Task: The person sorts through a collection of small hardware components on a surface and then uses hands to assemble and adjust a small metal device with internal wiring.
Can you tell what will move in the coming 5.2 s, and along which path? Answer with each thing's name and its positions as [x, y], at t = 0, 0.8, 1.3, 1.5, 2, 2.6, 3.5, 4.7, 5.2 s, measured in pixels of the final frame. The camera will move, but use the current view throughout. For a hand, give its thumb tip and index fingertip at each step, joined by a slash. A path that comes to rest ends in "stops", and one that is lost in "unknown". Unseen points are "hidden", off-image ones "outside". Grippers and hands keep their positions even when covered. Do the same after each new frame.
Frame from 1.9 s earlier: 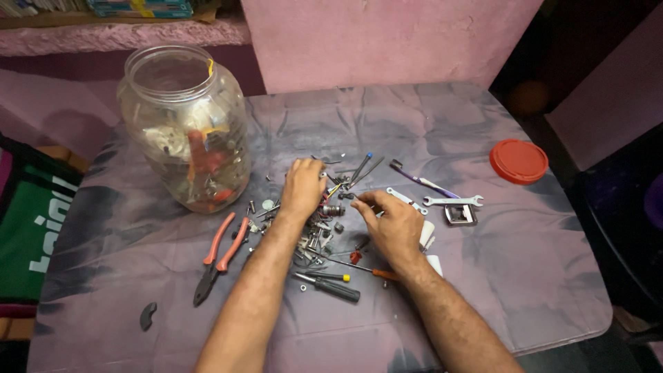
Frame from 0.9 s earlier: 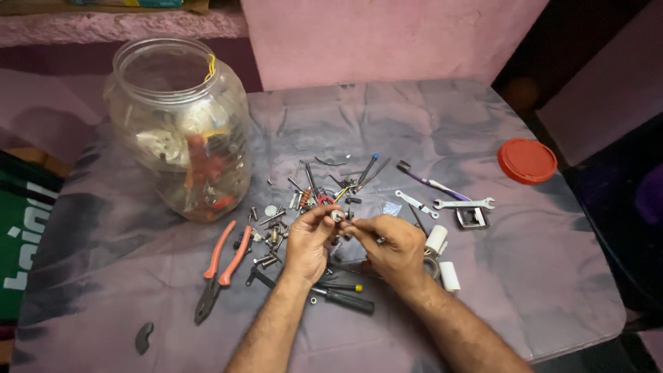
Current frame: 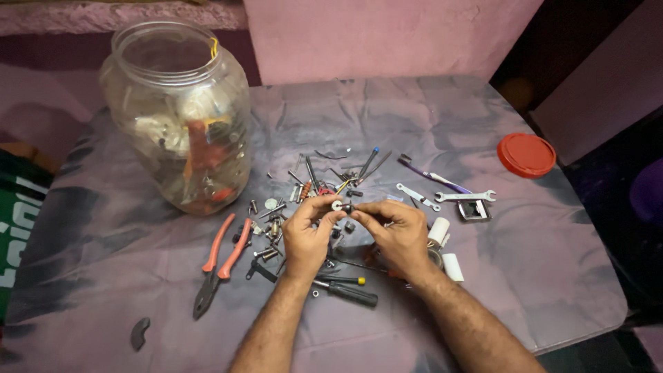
silver round washer: [337, 206] [346, 218] [342, 213] stops
left hand: [341, 210]/[336, 198] [345, 221]/[352, 214] [339, 217]/[340, 203] [344, 220]/[344, 205] [343, 221]/[343, 209] [340, 219]/[340, 207] [338, 218]/[336, 206] [337, 217]/[337, 202] [345, 225]/[343, 208]
right hand: [357, 215]/[359, 206] [367, 212]/[365, 204] [358, 221]/[356, 212] [361, 216]/[362, 208] [362, 218]/[363, 209] [356, 227]/[357, 219] [345, 230]/[340, 236] [364, 215]/[358, 206] [355, 223]/[355, 213]

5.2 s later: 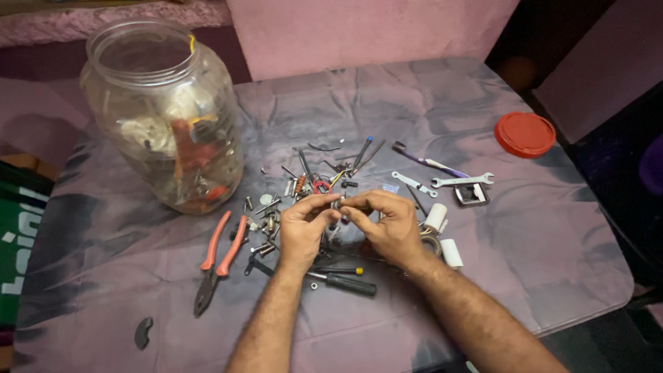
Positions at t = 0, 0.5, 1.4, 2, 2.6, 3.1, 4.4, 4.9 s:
silver round washer: [335, 204] [335, 205] [229, 192] [341, 197] [365, 215] hidden hidden hidden
left hand: [339, 214]/[336, 197] [337, 210]/[339, 198] [222, 195]/[232, 185] [330, 204]/[333, 198] [358, 217]/[361, 213] [359, 216]/[364, 212] unknown
right hand: [347, 211]/[346, 201] [345, 211]/[344, 204] [260, 171]/[262, 171] [348, 200]/[349, 189] [371, 218]/[372, 208] [371, 216]/[369, 207] [376, 208]/[373, 202] [378, 207]/[385, 196]

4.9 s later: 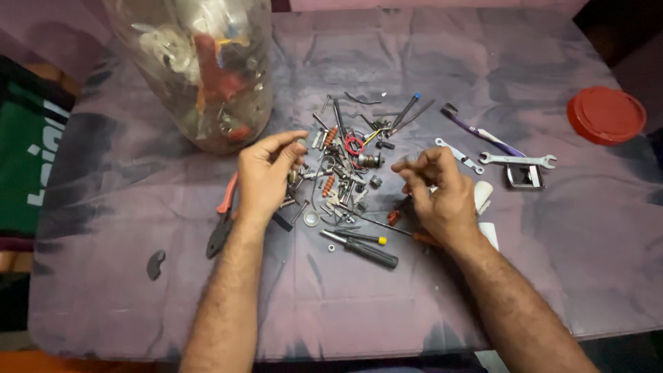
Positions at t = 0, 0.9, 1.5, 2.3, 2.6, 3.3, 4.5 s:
left hand: [304, 145]/[306, 134] [312, 144]/[311, 140] [318, 147]/[317, 140] [330, 158]/[329, 145] [335, 162]/[336, 150] [337, 163]/[339, 152] [340, 183]/[342, 170]
right hand: [407, 170]/[417, 159] [373, 204]/[369, 191] [410, 179]/[409, 169] [394, 182]/[392, 158] [377, 177]/[373, 143] [379, 208]/[361, 165] [365, 194]/[368, 180]

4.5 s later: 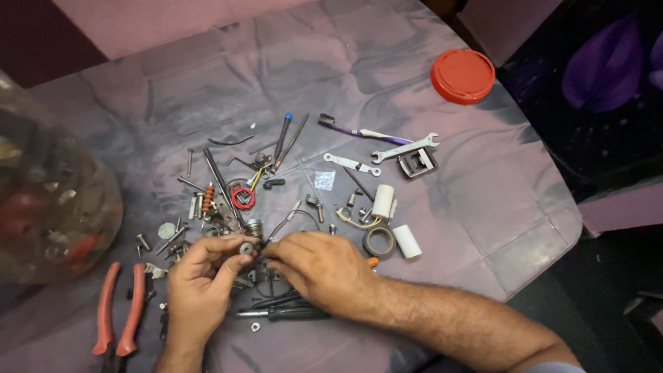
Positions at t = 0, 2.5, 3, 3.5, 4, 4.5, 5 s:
silver round washer: [247, 249] hidden hidden hidden [263, 234] [263, 239] [225, 238]
left hand: [244, 256]/[240, 240] [120, 191]/[108, 185] [91, 188]/[80, 186] [155, 194]/[146, 190] [261, 236]/[258, 229] [260, 245]/[252, 241] [226, 242]/[218, 236]

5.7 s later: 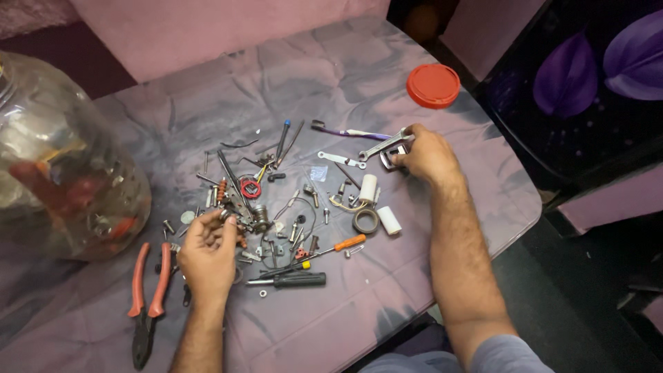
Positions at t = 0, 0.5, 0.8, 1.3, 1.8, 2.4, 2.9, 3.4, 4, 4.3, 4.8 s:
metal belt buckle: [394, 156] [368, 150] [282, 223] [262, 208] [266, 204] [267, 214] [244, 214] [236, 221] [243, 211] [244, 211] [226, 207]
purple and white toothbrush: [353, 133] [353, 133] [353, 133] [356, 133] [318, 167] [280, 220] [276, 206] [277, 187] [283, 192] [280, 202] [257, 213]
left hand: [231, 219]/[224, 213] [241, 221]/[230, 206] [284, 241]/[272, 218] [243, 224]/[255, 210] [246, 234]/[243, 210] [262, 238]/[237, 205] [205, 240]/[211, 199] [189, 231]/[215, 203] [224, 229]/[216, 200] [235, 225]/[214, 201] [212, 226]/[192, 204]
right hand: [394, 163]/[409, 131] [363, 158]/[367, 140] [292, 227]/[287, 196] [365, 141]/[368, 131] [302, 185]/[303, 171] [270, 240]/[264, 207] [280, 220]/[281, 214] [287, 197]/[286, 188] [301, 197]/[298, 186] [300, 201]/[297, 189] [277, 252]/[273, 241]

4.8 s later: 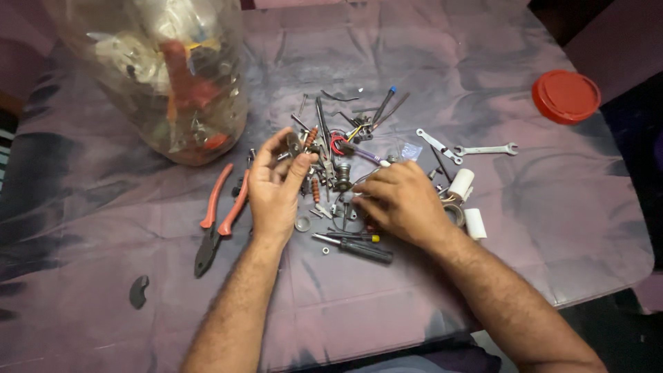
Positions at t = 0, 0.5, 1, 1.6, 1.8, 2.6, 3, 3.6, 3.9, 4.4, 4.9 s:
metal belt buckle: [300, 150] [294, 155] [300, 156] [319, 183] [326, 184] [329, 179] [329, 177] [303, 170] [267, 167] stops
small thin screw: hidden hidden hidden [354, 167] [346, 177] [349, 177] [350, 174] [354, 150] [366, 145] outside hidden
left hand: [307, 158]/[292, 131] [304, 157]/[283, 132] [317, 165]/[295, 134] [316, 170]/[316, 156] [319, 173]/[323, 160] [337, 181]/[330, 166] [336, 179]/[328, 164] [299, 157]/[296, 145] [259, 143]/[255, 136] [257, 149]/[262, 139] [257, 149]/[261, 140]
right hand: [356, 204]/[356, 191] [341, 201]/[341, 185] [321, 181]/[324, 169] [362, 171]/[361, 161] [356, 181]/[373, 174] [356, 182]/[377, 178] [352, 181]/[369, 180] [361, 162]/[363, 151] [369, 148]/[373, 138] outside [282, 14]/[286, 1]

